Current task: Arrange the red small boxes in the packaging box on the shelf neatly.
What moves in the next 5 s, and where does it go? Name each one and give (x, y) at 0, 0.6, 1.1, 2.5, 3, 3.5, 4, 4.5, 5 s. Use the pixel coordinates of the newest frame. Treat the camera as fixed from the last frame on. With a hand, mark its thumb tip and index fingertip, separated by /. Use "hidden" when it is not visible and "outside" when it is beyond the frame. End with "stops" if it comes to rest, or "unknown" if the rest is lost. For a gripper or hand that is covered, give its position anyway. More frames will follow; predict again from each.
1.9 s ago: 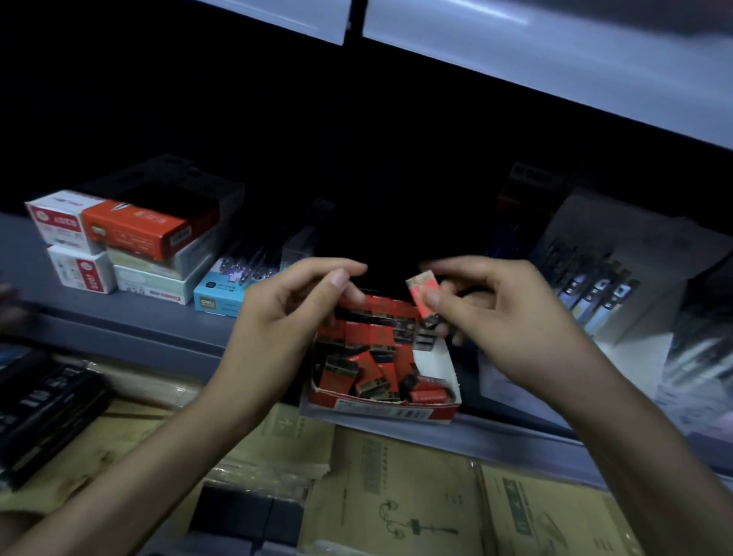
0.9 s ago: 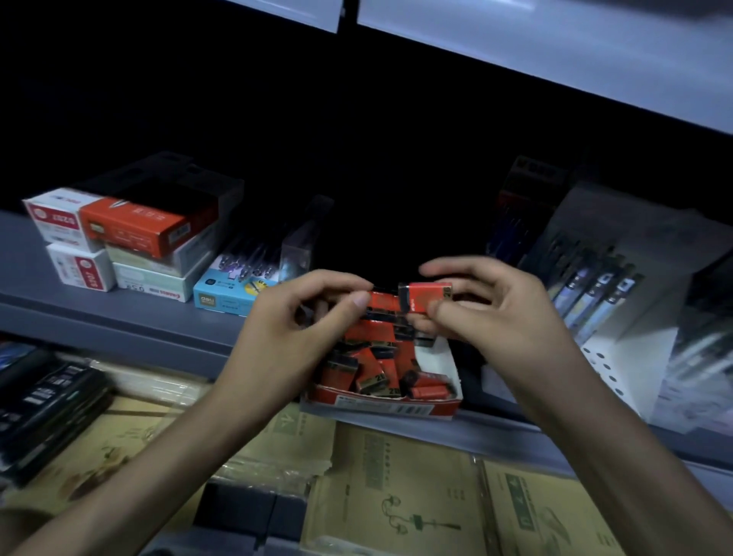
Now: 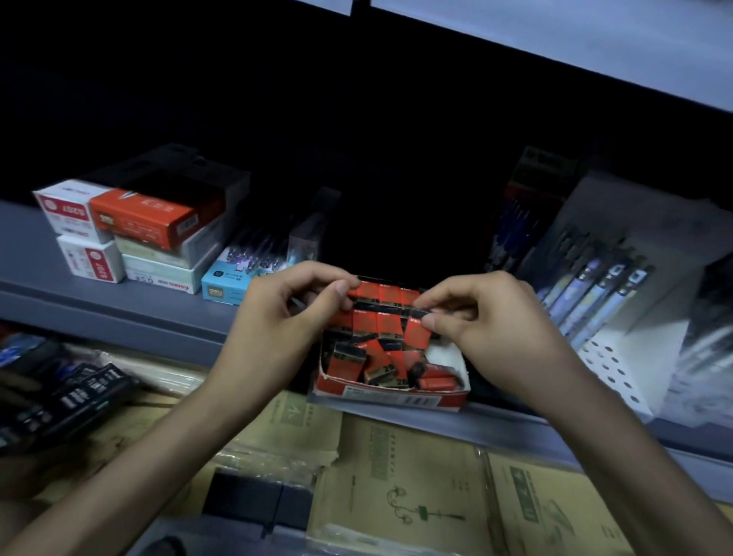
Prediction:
small red box with black ends: (346, 362) (346, 356) (371, 303) (415, 331) (412, 323) (445, 322) (440, 340) (437, 346) (436, 348)
small red box with black ends: (377, 361) (377, 361) (377, 361) (377, 361) (377, 361) (377, 361) (377, 361) (377, 361) (407, 341)
left hand: (342, 286)/(357, 286) (360, 360)/(351, 351) (352, 300)/(357, 292) (331, 294)/(342, 305) (336, 290)/(348, 302) (395, 341)/(433, 336) (394, 332)/(425, 331) (361, 300)/(402, 307) (316, 266)/(355, 278)
right hand: (425, 316)/(417, 309) (412, 328)/(409, 309) (439, 270)/(420, 282) (409, 315)/(407, 313) (412, 327)/(430, 311) (442, 315)/(451, 306) (432, 332)/(434, 313) (425, 320)/(424, 324) (408, 341)/(426, 324)

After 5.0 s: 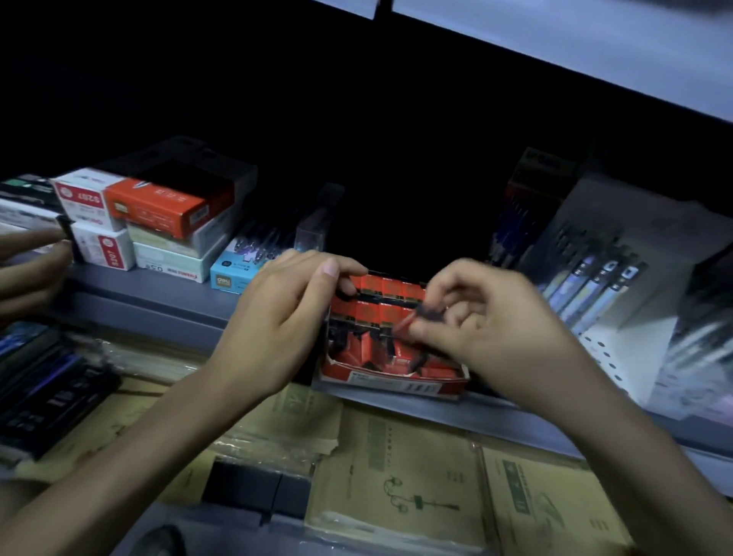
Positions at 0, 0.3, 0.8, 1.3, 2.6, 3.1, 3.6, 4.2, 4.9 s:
small red box with black ends: (415, 326) (454, 305) (451, 315) (438, 339) (440, 338) (439, 339) (439, 340) hidden hidden
small red box with black ends: (439, 370) (439, 370) (439, 370) (439, 370) (439, 370) (430, 366) (447, 311) (446, 326) hidden
left hand: (325, 257)/(360, 270) (336, 266)/(366, 279) (343, 270)/(372, 283) (341, 270)/(369, 282) (342, 274)/(369, 292) (339, 272)/(366, 291) (338, 271)/(366, 289) (339, 271)/(366, 287) (288, 257)/(326, 295)
right hand: (411, 330)/(429, 314) (466, 311)/(457, 302) (447, 318)/(461, 300) (433, 323)/(425, 320) (430, 349)/(436, 338) (420, 368)/(419, 361) (466, 312)/(463, 298) (457, 308)/(453, 302) (407, 316)/(394, 305)

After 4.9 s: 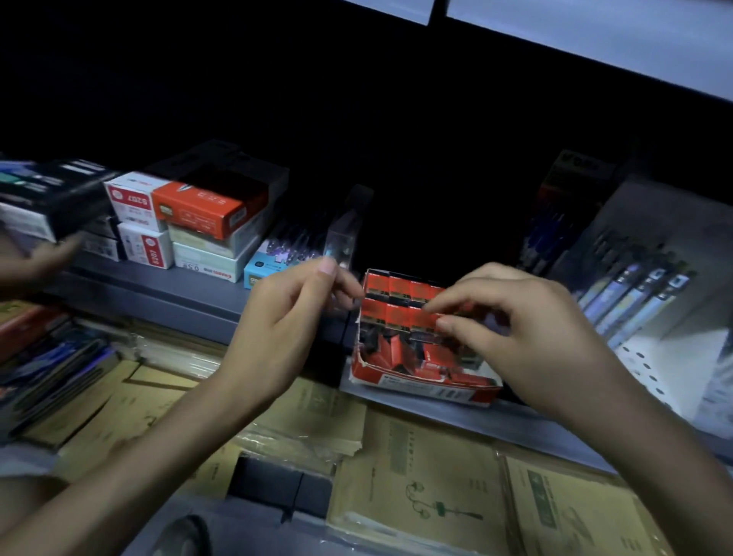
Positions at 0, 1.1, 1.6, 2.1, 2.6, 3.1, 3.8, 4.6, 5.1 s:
small red box with black ends: (400, 352) (389, 343) (378, 355) (376, 354) (377, 354) hidden hidden (377, 346) (375, 347)
small red box with black ends: hidden hidden hidden hidden (439, 365) (381, 331) (376, 348) (403, 363) (402, 361)
small red box with black ends: hidden hidden hidden hidden hidden (464, 376) (463, 359) (462, 339) (415, 348)
left hand: (322, 260)/(358, 298) (310, 260)/(348, 316) (348, 303)/(375, 330) (372, 350)/(347, 350) (364, 336)/(364, 341) (326, 291)/(337, 328) (342, 307)/(361, 327) (360, 326)/(372, 343) (345, 309)/(363, 338)
right hand: (440, 321)/(426, 310) (401, 327)/(395, 318) (381, 334)/(379, 331) (417, 350)/(390, 356) (425, 378)/(413, 349) (407, 323)/(402, 310) (381, 332)/(382, 324) (470, 322)/(466, 335) (425, 328)/(424, 323)

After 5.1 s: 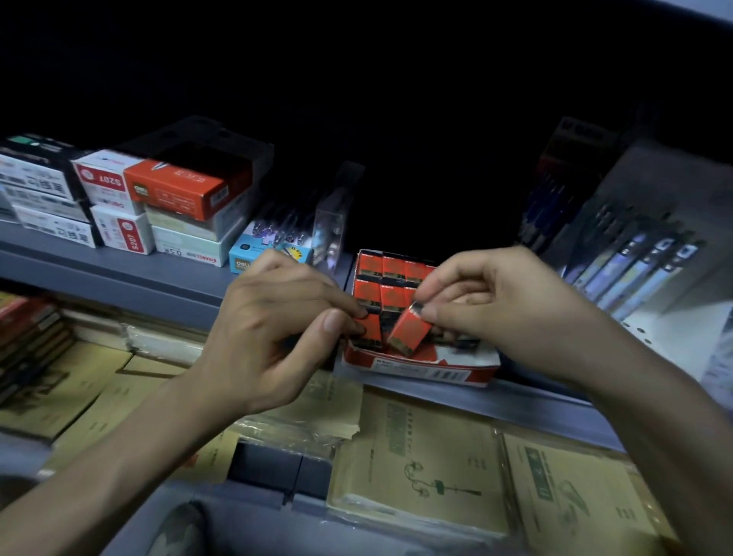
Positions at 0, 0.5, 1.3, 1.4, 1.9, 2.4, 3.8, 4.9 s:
open red cardboard packaging box: (419, 321) (419, 321) (419, 321) (419, 321) (419, 321) (419, 321) (418, 316) (401, 330)
small red box with black ends: (368, 329) (374, 331) (383, 335) (381, 330) (382, 332) (384, 335) hidden (363, 336)
small red box with black ends: (396, 343) (396, 342) (396, 341) (396, 341) (396, 341) (396, 341) (409, 337) (566, 277)
small red box with black ends: (409, 329) (422, 348) (426, 351) (424, 351) (516, 264) (456, 302) hidden hidden
left hand: (333, 290)/(355, 321) (364, 319)/(383, 317) (339, 280)/(377, 308) (322, 267)/(358, 307) (354, 308)/(378, 317) (332, 304)/(356, 325) (379, 359)/(378, 334) (339, 331)/(340, 344)
right hand: (420, 308)/(419, 303) (464, 329)/(415, 341) (405, 347)/(475, 354) (413, 351)/(481, 358) (519, 272)/(518, 298) (470, 304)/(473, 313) (444, 355)/(399, 331) (435, 408)/(440, 437)

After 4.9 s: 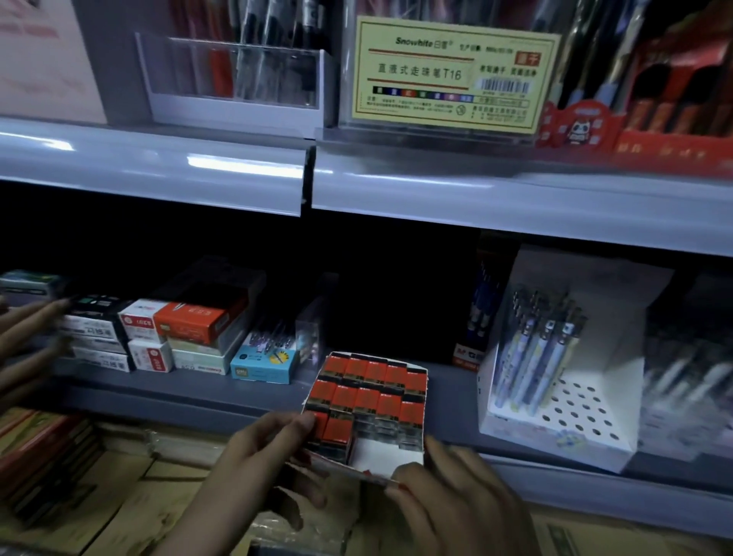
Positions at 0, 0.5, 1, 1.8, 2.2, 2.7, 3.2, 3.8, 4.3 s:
open red cardboard packaging box: (366, 415) (345, 421) (333, 415) (383, 391) (398, 383) (394, 391) stops
left hand: (312, 422)/(318, 433) (297, 449)/(307, 433) (283, 444)/(295, 423) (339, 408)/(351, 396) (353, 365)/(360, 390) (365, 381)/(351, 372) (371, 408)/(354, 374) (374, 440)/(373, 397) (374, 450)/(374, 412)
right hand: (393, 484)/(403, 511) (399, 422)/(382, 408) (416, 377)/(401, 377) (436, 387)/(437, 359) (426, 402)/(432, 358) (418, 426)/(427, 428) (421, 424)/(435, 432) (415, 421)/(433, 401) (415, 418)/(429, 426)

